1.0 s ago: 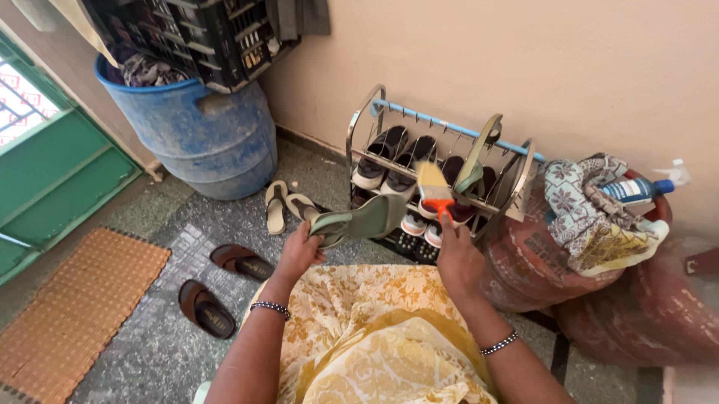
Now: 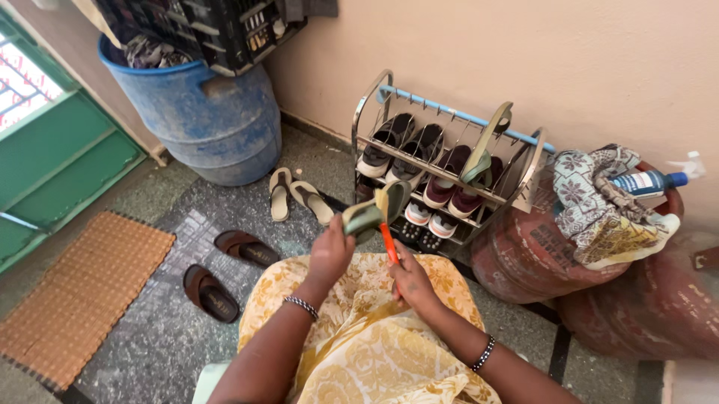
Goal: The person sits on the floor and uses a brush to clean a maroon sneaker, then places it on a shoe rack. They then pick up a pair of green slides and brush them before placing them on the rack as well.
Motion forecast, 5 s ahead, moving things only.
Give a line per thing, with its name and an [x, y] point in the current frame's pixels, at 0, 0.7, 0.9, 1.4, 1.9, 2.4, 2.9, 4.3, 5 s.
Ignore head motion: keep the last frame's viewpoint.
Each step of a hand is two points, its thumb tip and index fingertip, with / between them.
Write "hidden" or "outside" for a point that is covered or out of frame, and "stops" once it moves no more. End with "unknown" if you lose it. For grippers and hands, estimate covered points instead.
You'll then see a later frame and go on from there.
green slide sandal: [371, 213] [374, 216] [337, 203] [345, 195] [355, 196] [342, 209] [341, 216] [338, 191] [353, 195]
paintbrush with orange handle: [386, 230] [395, 237] [384, 213] [437, 187] [449, 186] [414, 225] [410, 225] [395, 205] [416, 197]
left hand: [345, 235]/[340, 224] [349, 238]/[339, 221] [314, 224]/[306, 214] [299, 219]/[297, 207] [305, 215]/[304, 200] [290, 217]/[294, 206] [290, 220]/[297, 211] [287, 212]/[284, 199] [306, 214]/[301, 199]
right hand: [388, 264]/[394, 243] [400, 248]/[389, 239] [411, 246]/[396, 228] [445, 222]/[453, 200] [464, 228]/[466, 200] [442, 245]/[433, 222] [440, 244]/[431, 224] [409, 239]/[410, 222] [416, 239]/[418, 221]

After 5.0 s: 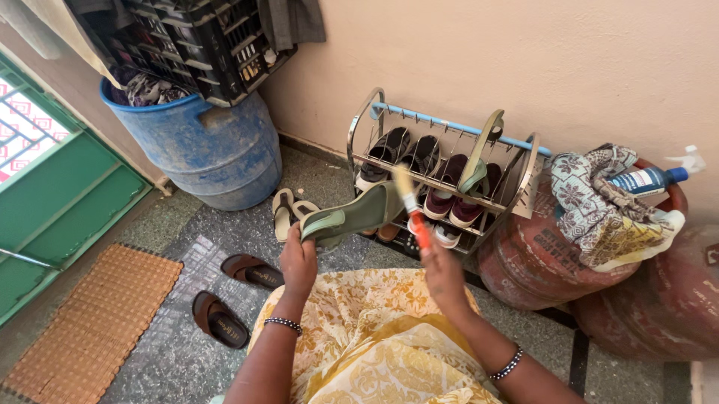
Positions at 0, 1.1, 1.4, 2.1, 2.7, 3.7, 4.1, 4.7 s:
green slide sandal: [353, 215] [352, 206] [352, 180] [510, 162] [503, 154] [508, 145] [506, 146] [508, 140]
paintbrush with orange handle: [415, 213] [361, 245] [462, 212] [402, 234] [410, 233] [399, 227] stops
left hand: [307, 238]/[302, 223] [306, 240]/[302, 231] [315, 220]/[323, 219] [479, 197]/[494, 200] [488, 194]/[499, 198] [499, 184]/[492, 154] [498, 196]/[485, 177] [500, 183]/[508, 160]
right hand: [418, 254]/[419, 237] [392, 275]/[385, 256] [447, 247]/[458, 231] [403, 265]/[401, 263] [415, 266]/[409, 267] [416, 268]/[410, 269] [419, 260]/[411, 261] [419, 262]/[411, 261]

